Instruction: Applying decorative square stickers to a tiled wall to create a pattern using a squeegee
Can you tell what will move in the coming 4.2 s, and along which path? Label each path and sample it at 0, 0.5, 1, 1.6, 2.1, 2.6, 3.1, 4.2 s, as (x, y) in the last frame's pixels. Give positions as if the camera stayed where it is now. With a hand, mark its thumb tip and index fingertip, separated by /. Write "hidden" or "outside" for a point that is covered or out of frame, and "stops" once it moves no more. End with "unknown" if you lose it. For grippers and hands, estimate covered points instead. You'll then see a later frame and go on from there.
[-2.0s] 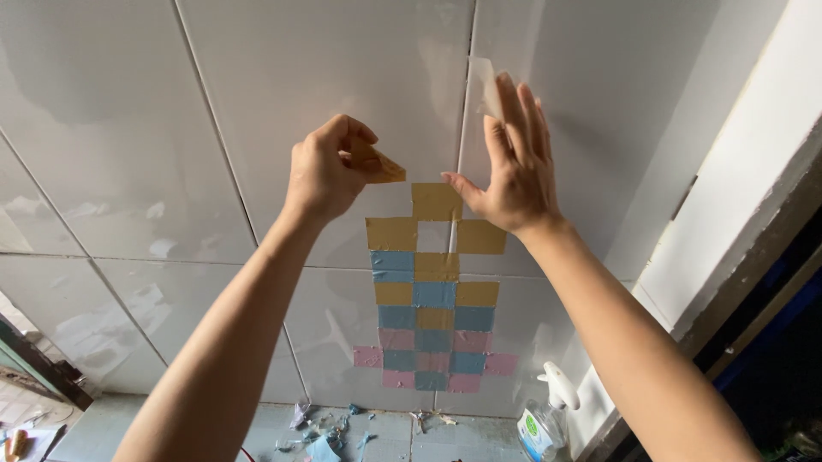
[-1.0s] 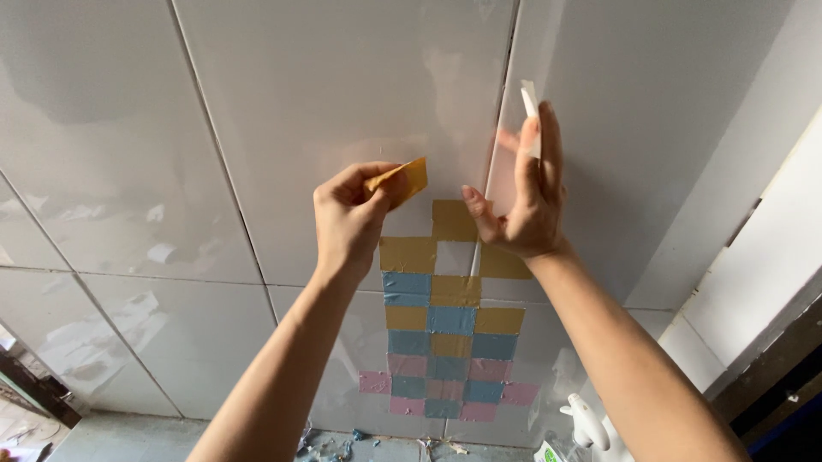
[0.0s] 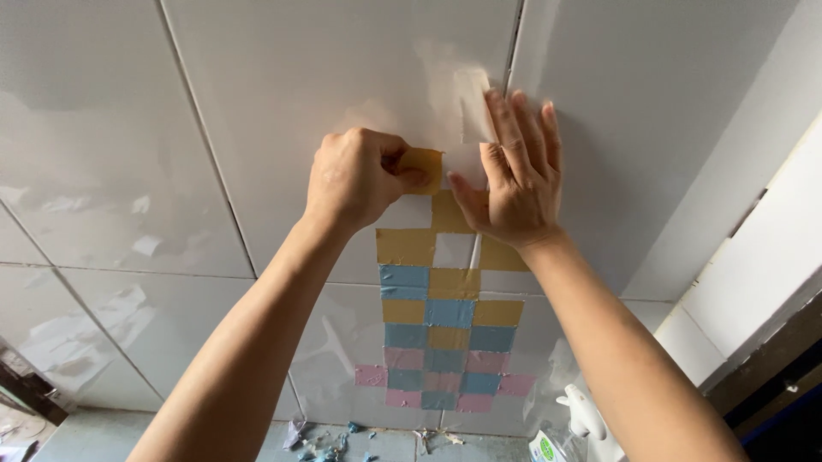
left hand: (413, 178)/(398, 180) (422, 179)/(394, 176) (429, 180)/(398, 179) (425, 183)/(403, 177) (422, 186)/(391, 183) (428, 182)/(393, 182) (420, 182)/(394, 182) (426, 176)/(383, 154)
right hand: (451, 170)/(478, 153) (447, 170)/(481, 133) (448, 173)/(481, 135) (450, 174)/(483, 150) (448, 171)/(484, 153) (443, 175)/(480, 137) (451, 179)/(483, 155) (431, 181)/(480, 142)

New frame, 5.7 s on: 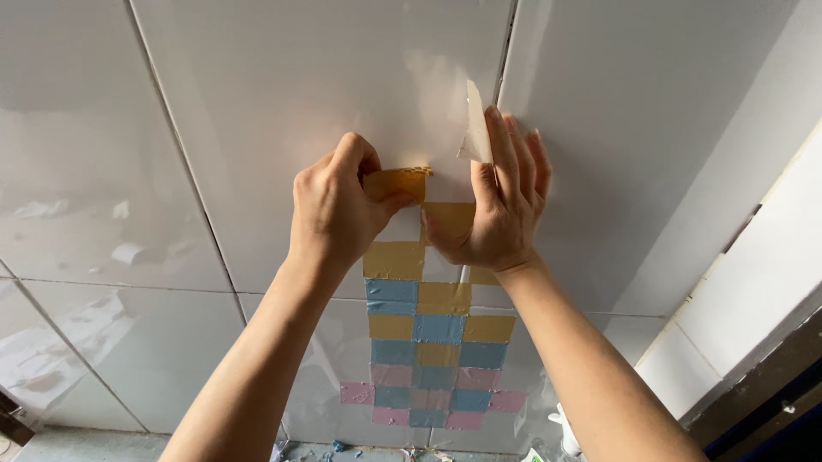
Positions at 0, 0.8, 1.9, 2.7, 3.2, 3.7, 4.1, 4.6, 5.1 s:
left hand: (414, 196)/(365, 178) (416, 199)/(374, 177) (408, 183)/(381, 174) (414, 189)/(386, 191) (387, 175)/(354, 153) (410, 188)/(372, 163) (414, 188)/(376, 170) (406, 194)/(378, 169) (407, 193)/(379, 163)
right hand: (421, 204)/(468, 166) (414, 195)/(468, 131) (409, 188)/(466, 127) (412, 188)/(462, 129) (407, 204)/(461, 133) (411, 196)/(460, 132) (413, 190)/(460, 128) stops

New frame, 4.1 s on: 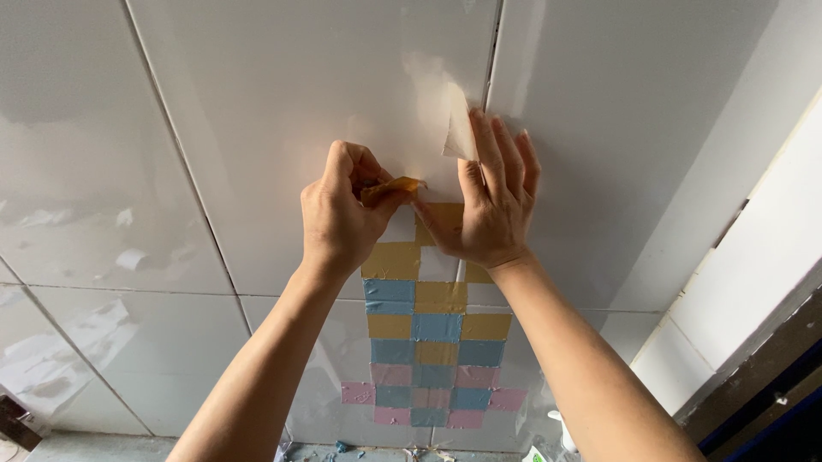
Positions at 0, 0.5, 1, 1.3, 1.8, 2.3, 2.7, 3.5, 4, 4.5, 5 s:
left hand: (411, 190)/(373, 173) (403, 196)/(375, 171) (404, 195)/(376, 165) (406, 189)/(374, 158) (412, 191)/(377, 161) (412, 201)/(378, 166) (406, 197)/(373, 163) (401, 197)/(377, 160) (400, 194)/(378, 156) (406, 186)/(375, 152) (407, 188)/(371, 157)
right hand: (410, 192)/(455, 130) (408, 193)/(452, 134) (408, 189)/(453, 133) (405, 190)/(454, 132) (406, 189)/(454, 135) (414, 208)/(453, 135) (411, 194)/(457, 129) stops

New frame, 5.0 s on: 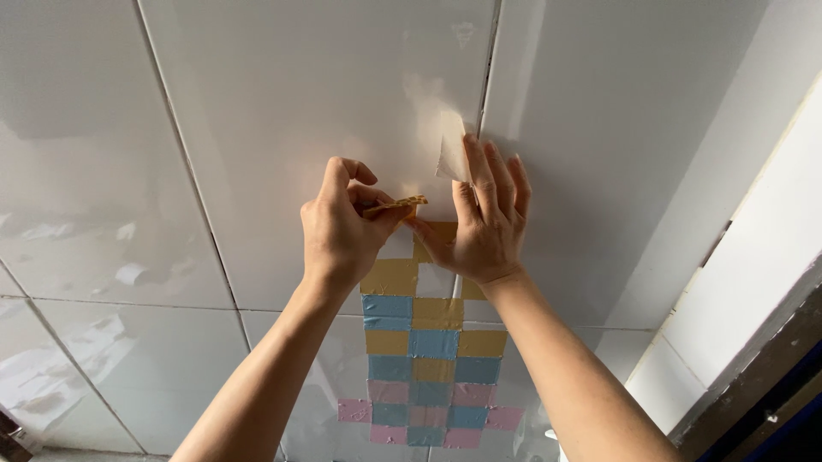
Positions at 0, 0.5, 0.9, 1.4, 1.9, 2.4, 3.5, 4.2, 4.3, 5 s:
yellow square sticker: (396, 207) (396, 201) (399, 194) (396, 200) (398, 200) (397, 208) (376, 202) (393, 212) stops
white backing paper: (452, 149) (452, 148) (454, 147) (469, 124) (498, 142) (454, 147) (454, 147) (452, 154) stops
left hand: (404, 208)/(370, 179) (404, 199)/(370, 174) (405, 200)/(369, 174) (403, 196)/(351, 172) (386, 201)/(377, 202) (395, 212)/(382, 215) (368, 203)/(359, 201) (383, 214)/(377, 209) stops
right hand: (403, 213)/(449, 157) (404, 213)/(450, 157) (407, 212)/(453, 153) (409, 196)/(469, 134) (440, 204)/(497, 143) (401, 216)/(452, 151) (401, 217)/(451, 153) (406, 221)/(447, 158) stops

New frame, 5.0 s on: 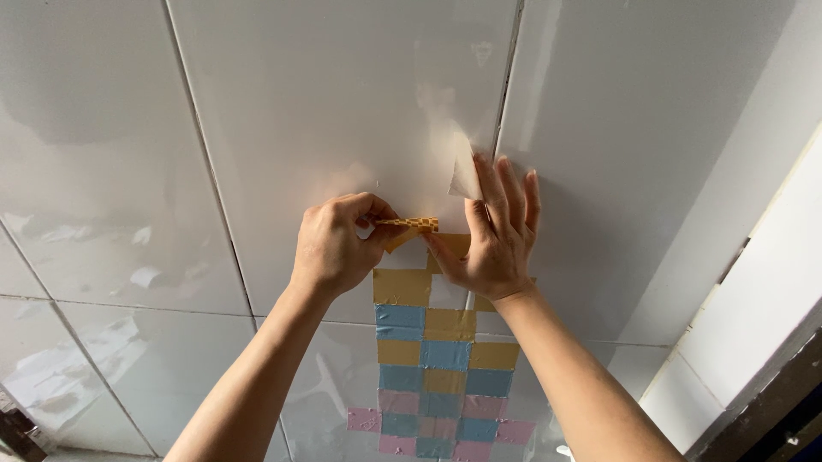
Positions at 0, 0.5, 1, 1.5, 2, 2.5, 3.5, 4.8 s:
yellow square sticker: (407, 230) (409, 222) (413, 216) stops
left hand: (394, 229)/(392, 220) (399, 226)/(394, 218) (397, 220)/(391, 214) stops

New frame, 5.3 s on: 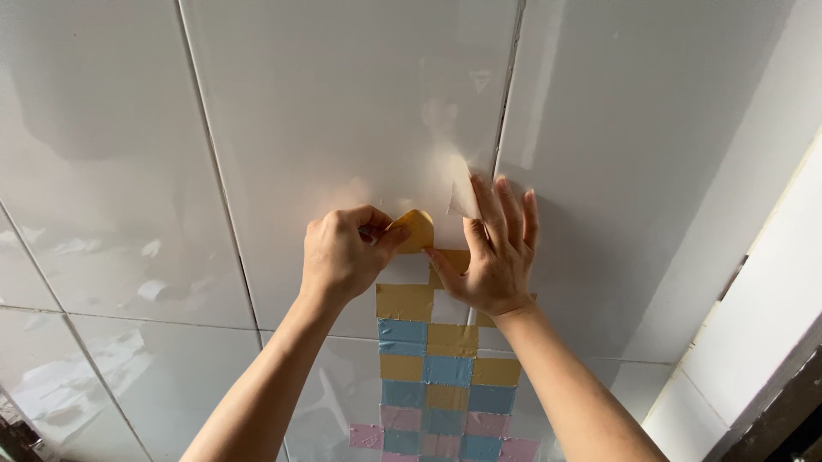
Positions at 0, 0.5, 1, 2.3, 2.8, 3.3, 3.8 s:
white backing paper: (462, 189) (462, 189) (463, 190) (462, 189) (466, 189) (496, 152) (482, 169)
left hand: (406, 234)/(393, 232) (402, 227)/(394, 228) (398, 232)/(394, 227) (406, 226)/(384, 231) (434, 271)/(426, 259) (446, 274)/(417, 202) (423, 338)/(390, 251)
right hand: (425, 245)/(458, 195) (425, 245)/(459, 194) (425, 247)/(458, 193) (427, 247)/(459, 195) (430, 244)/(466, 193) (430, 208)/(492, 160) (423, 252)/(480, 187)

